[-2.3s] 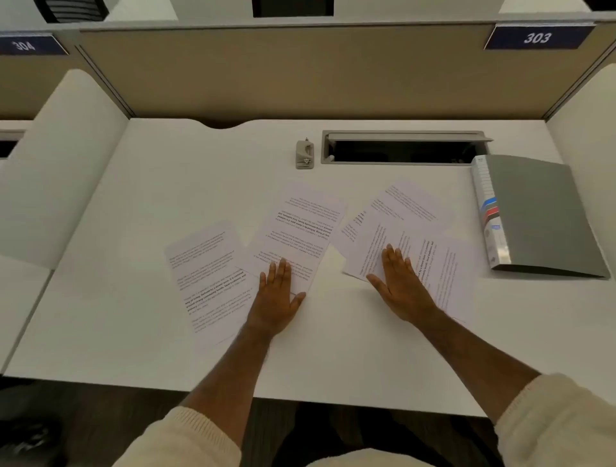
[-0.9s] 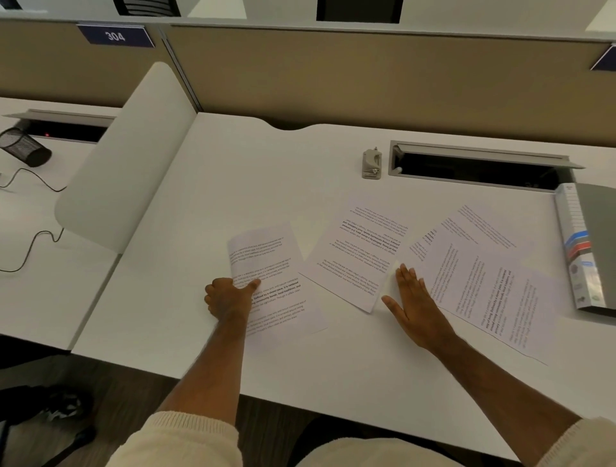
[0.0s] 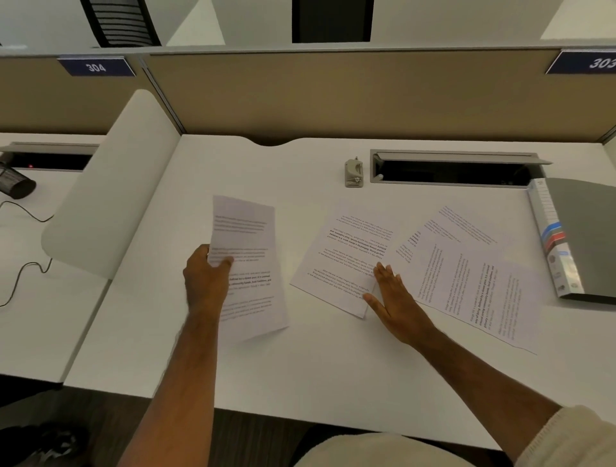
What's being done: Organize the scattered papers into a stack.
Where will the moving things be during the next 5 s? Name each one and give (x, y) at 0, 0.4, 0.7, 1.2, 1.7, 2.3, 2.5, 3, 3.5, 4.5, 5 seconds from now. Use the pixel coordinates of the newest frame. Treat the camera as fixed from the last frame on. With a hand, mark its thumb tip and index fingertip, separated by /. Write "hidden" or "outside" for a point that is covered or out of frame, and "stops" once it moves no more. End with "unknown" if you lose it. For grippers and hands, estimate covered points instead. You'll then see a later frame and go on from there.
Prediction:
printed paper sheet: (248, 270) (316, 256) (372, 270) (410, 269) (420, 256) (416, 257) (416, 256) (419, 258) (406, 259) (398, 253) (402, 253)
printed paper sheet: (346, 258) (346, 258) (346, 258) (346, 258) (342, 252) (320, 270) (315, 272) (328, 269) (326, 269) (349, 258) (364, 257)
left hand: (231, 254)/(225, 252) (302, 237)/(291, 226) (352, 251)/(340, 239) (344, 261)/(335, 255) (344, 283)/(317, 264) (299, 293)/(293, 255) (288, 282)/(300, 250) (301, 266)/(306, 246) (312, 270)/(281, 270) (322, 255)/(307, 249) (334, 258)/(325, 253)
right hand: (366, 295)/(378, 264) (380, 272)/(391, 253) (404, 257)/(398, 253) (429, 263)/(430, 252) (438, 251)/(440, 242) (435, 250)/(437, 242) (434, 250)/(437, 241) (436, 251)/(440, 244) (424, 251)/(425, 244) (401, 253)/(400, 244) (400, 240)/(394, 239)

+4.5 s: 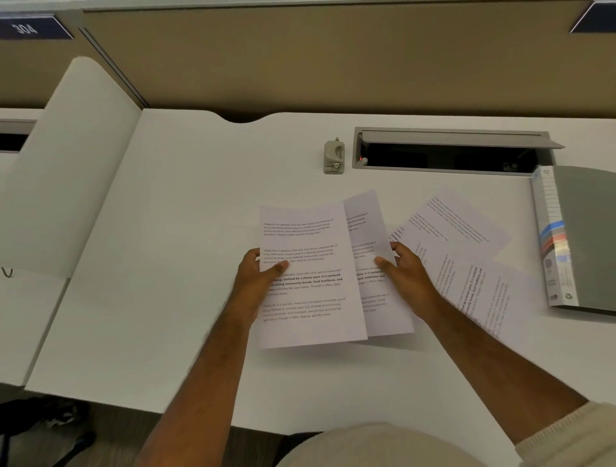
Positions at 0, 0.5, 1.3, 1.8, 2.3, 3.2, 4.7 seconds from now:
printed paper sheet: (308, 274) (323, 276) (307, 233) (317, 234) (315, 236) (328, 297) (324, 319)
printed paper sheet: (466, 289) (466, 289) (466, 289) (466, 289) (466, 289) (470, 304) (420, 319)
left hand: (287, 262)/(272, 252) (300, 266)/(292, 256) (293, 247)/(281, 229) (299, 249)/(287, 232) (307, 263)/(298, 251) (316, 310)/(308, 294) (315, 326)/(304, 308)
right hand: (376, 259)/(376, 247) (373, 247)/(367, 245) (336, 250)/(341, 228) (343, 249)/(348, 230) (350, 254)/(355, 237) (446, 329)/(449, 310) (409, 341)/(412, 334)

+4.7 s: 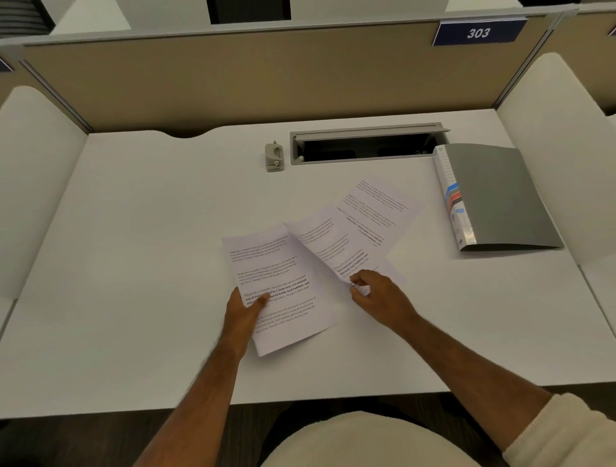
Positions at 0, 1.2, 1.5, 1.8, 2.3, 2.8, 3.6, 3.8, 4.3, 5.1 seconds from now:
printed paper sheet: (342, 252) (269, 282) (265, 276) (241, 233) (247, 224) (254, 228) (263, 249) (262, 255) stops
printed paper sheet: (371, 217) (371, 217) (371, 217) (371, 217) (371, 217) (371, 217) (366, 221) (364, 221) (357, 231) (350, 231)
left hand: (269, 295)/(259, 283) (259, 292)/(249, 276) (251, 288)/(242, 273) (235, 258)/(225, 240) (233, 231)/(223, 216) (244, 250)/(237, 235) (252, 271)/(245, 260) (250, 276)/(243, 264) (247, 279)/(239, 267) (248, 277)/(238, 266)
right hand: (350, 291)/(352, 286) (293, 300)/(300, 282) (296, 269)/(306, 256) (286, 237)/(291, 227) (279, 226)/(282, 209) (283, 239)/(291, 217) (334, 263)/(340, 244) (339, 272)/(344, 248) (346, 265)/(354, 246) (327, 261)/(332, 241)

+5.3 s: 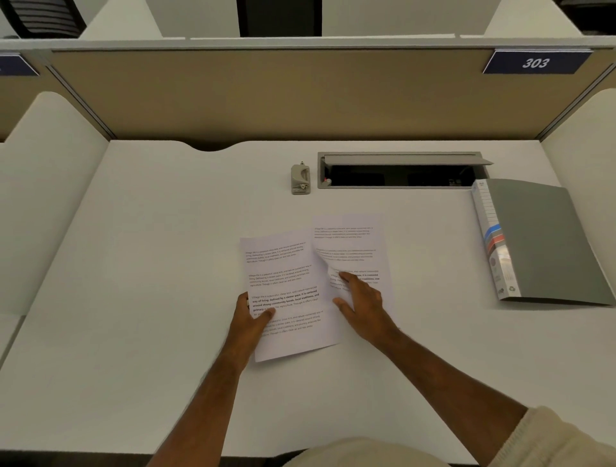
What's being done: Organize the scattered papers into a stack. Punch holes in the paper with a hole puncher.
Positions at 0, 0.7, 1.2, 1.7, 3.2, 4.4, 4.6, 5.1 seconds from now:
printed paper sheet: (352, 267) (303, 285) (307, 285) (320, 235) (336, 244) (350, 240) (354, 236) (358, 231)
left hand: (273, 310)/(258, 295) (270, 287)/(281, 287) (285, 299)/(277, 282) (294, 262)/(289, 243) (314, 259)/(311, 236) (300, 222)/(297, 223) (294, 197)/(290, 198) (297, 170)/(289, 168)
right hand: (336, 298)/(342, 275) (291, 327)/(298, 292) (333, 295)/(352, 271) (354, 240)/(359, 228) (353, 248)/(364, 227) (370, 250)/(380, 243) (372, 247)/(382, 240) (376, 243)/(385, 237)

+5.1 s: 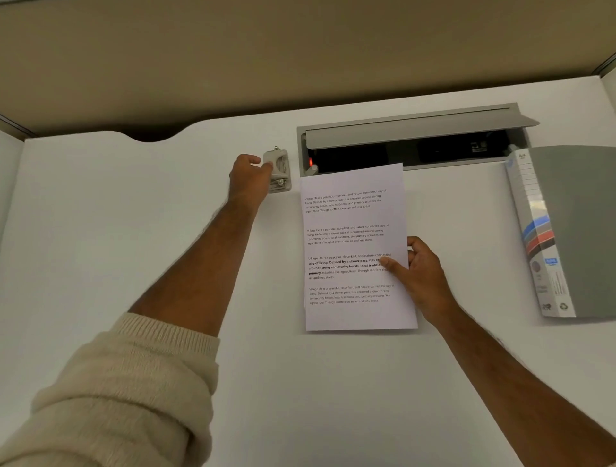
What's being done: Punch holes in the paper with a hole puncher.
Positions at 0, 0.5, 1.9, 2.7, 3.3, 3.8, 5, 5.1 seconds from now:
printed paper sheet: (357, 249) (357, 249) (370, 337) (356, 348) (350, 347) (348, 344) (348, 339) (349, 339)
small gray hole puncher: (276, 170) (276, 179) (290, 329) (296, 347) (295, 348) (297, 343) stops
left hand: (269, 162)/(259, 158) (268, 174)/(263, 166) (280, 330)/(277, 318) (289, 351)/(283, 338) (284, 338)/(276, 332) (275, 304)/(275, 308) (270, 309)/(278, 304) (270, 309)/(278, 304)
right hand: (382, 258)/(394, 247) (384, 258)/(397, 247) (397, 347)/(410, 327) (385, 355)/(397, 337) (378, 353)/(390, 334) (377, 351)/(388, 333) stops

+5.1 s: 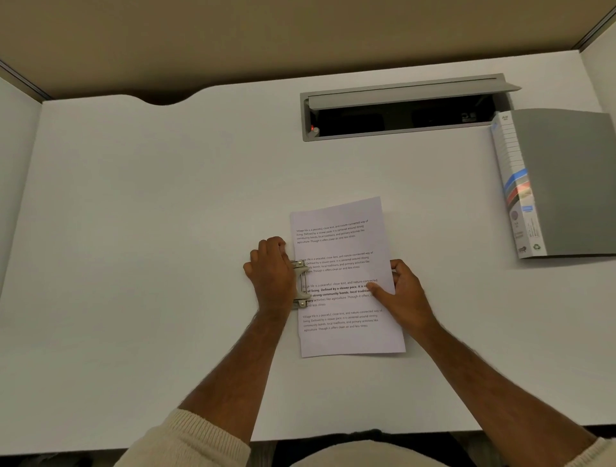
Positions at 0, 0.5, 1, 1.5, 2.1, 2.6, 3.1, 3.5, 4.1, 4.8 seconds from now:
printed paper sheet: (346, 278) (345, 278) (345, 280) (354, 279) (366, 274) (369, 258) (363, 236) (359, 229) (358, 229) (353, 230)
small gray hole puncher: (298, 283) (298, 283) (299, 286) (301, 291) (302, 290) (291, 234) (279, 166) (281, 134) stops
left hand: (275, 252)/(282, 249) (275, 253)/(281, 249) (282, 249)/(281, 250) (294, 267)/(284, 271) (293, 276)/(295, 287) (283, 223)/(284, 236) (271, 156)/(272, 168) (275, 125)/(274, 139) (275, 123)/(271, 133) (302, 207)/(302, 209)
right hand: (370, 284)/(379, 272) (370, 285)/(380, 272) (370, 285)/(380, 268) (378, 284)/(388, 269) (391, 279)/(401, 265) (392, 262)/(402, 249) (386, 237)/(396, 228) (380, 231)/(390, 220) (380, 231)/(388, 220) (381, 237)/(391, 225)

